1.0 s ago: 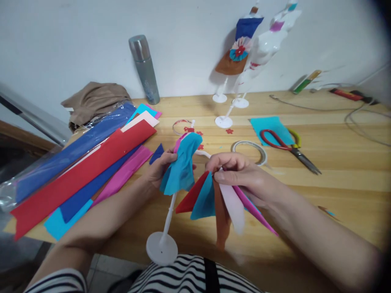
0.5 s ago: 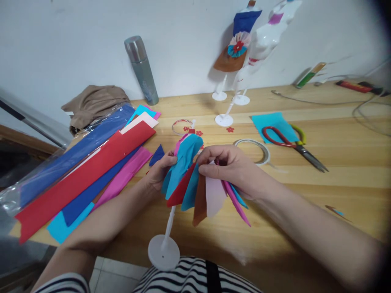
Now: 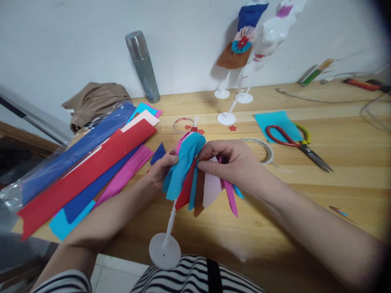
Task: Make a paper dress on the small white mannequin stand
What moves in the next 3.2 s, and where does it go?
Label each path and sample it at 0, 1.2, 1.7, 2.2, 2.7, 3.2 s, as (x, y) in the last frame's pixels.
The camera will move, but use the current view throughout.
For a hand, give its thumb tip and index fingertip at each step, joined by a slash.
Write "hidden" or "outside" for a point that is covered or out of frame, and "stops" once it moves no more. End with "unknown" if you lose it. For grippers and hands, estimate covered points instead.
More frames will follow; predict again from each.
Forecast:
multicolored paper fan skirt: (205, 186) (203, 187) (208, 192) (205, 192) (195, 188) (193, 190)
left hand: (180, 158)/(186, 155) (182, 158)/(192, 154) (188, 162)/(196, 158) (187, 162)/(191, 152) (176, 161)/(186, 155) (175, 163)/(182, 157)
right hand: (196, 164)/(199, 168) (189, 163)/(202, 165) (191, 166)/(194, 166) (189, 164)/(198, 162) (199, 158)/(209, 161) (199, 165)/(194, 153)

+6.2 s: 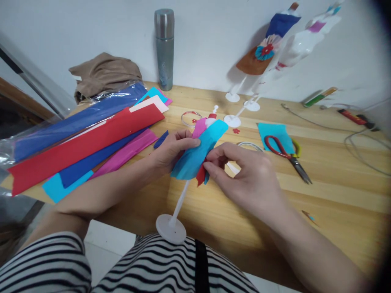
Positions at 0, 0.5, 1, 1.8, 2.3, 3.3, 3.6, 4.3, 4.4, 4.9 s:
multicolored paper fan skirt: (203, 173) (199, 175) (211, 168) (211, 176) (213, 170) (212, 183) stops
left hand: (203, 142)/(194, 144) (206, 148)/(197, 148) (198, 138)/(197, 139) (203, 146)/(201, 142) (198, 143)/(200, 140) (205, 149)/(196, 149) (208, 150)/(194, 151) (205, 151)/(192, 151) stops
right hand: (210, 163)/(212, 169) (201, 166)/(213, 172) (231, 148)/(236, 162) (216, 152)/(212, 160) (224, 146)/(228, 155) (206, 155)/(224, 165) (208, 157)/(221, 165) (208, 155)/(223, 160) (208, 154)/(214, 157) (211, 154)/(206, 165)

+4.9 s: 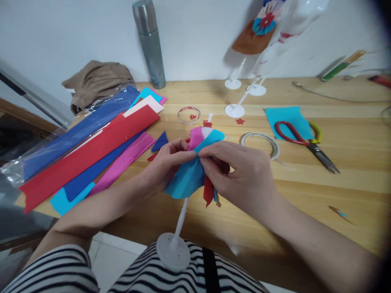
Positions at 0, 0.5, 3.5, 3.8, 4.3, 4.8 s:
small white mannequin stand with blue and pink paper bodice: (192, 166) (193, 167) (206, 179) (199, 186) (193, 191) (190, 197)
multicolored paper fan skirt: (211, 190) (212, 190) (161, 131) (166, 152) (171, 163) (170, 168)
left hand: (200, 153)/(189, 154) (207, 159)/(193, 155) (192, 188)/(162, 176) (188, 190)/(180, 200) (185, 197)/(178, 195) (179, 208)/(175, 204)

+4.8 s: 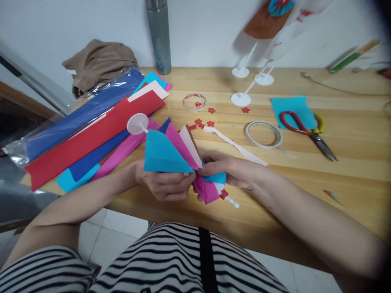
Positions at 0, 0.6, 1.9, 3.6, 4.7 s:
small white mannequin stand with blue and pink paper bodice: (197, 175) (195, 178) (187, 176) (188, 176) (191, 178)
multicolored paper fan skirt: (177, 150) (180, 151) (177, 151) (185, 148) (193, 148)
left hand: (185, 185)/(180, 183) (182, 186)/(180, 183) (170, 193)/(178, 187) (180, 167)/(190, 151) (187, 168)/(201, 148)
right hand: (195, 179)/(192, 175) (195, 179)/(194, 177) (190, 177)/(189, 174) (190, 177)/(184, 171) (192, 183)/(186, 174)

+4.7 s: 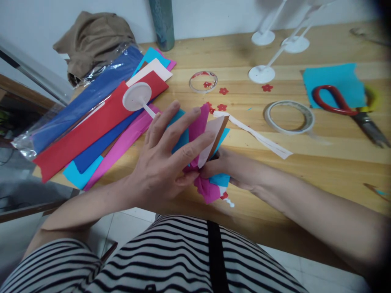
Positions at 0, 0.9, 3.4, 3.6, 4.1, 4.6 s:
small white mannequin stand with blue and pink paper bodice: (199, 172) (195, 170) (190, 171) stops
multicolored paper fan skirt: (201, 137) (198, 134) (178, 150) (178, 151) (181, 144) (184, 146)
left hand: (193, 160)/(211, 137) (173, 158)/(189, 173) unknown
right hand: (199, 176)/(192, 167) (198, 173)/(197, 165) (188, 169)/(190, 166) (186, 173)/(192, 170) (188, 166)/(186, 156) (187, 169)/(188, 163)

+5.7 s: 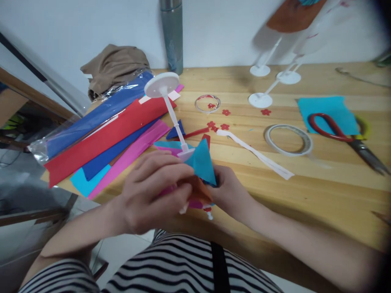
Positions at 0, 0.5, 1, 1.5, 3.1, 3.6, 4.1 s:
small white mannequin stand with blue and pink paper bodice: (191, 167) (193, 172) (194, 179) hidden (192, 173) (192, 172) (193, 185)
multicolored paper fan skirt: (194, 177) (196, 173) (193, 167) hidden (192, 179) (195, 178) (195, 168)
left hand: (195, 196)/(195, 188) (182, 195)/(189, 196) (187, 179)/(205, 163) (167, 162)/(157, 115) (154, 244)/(190, 141) (201, 255)/(220, 139) (188, 175)/(204, 144)

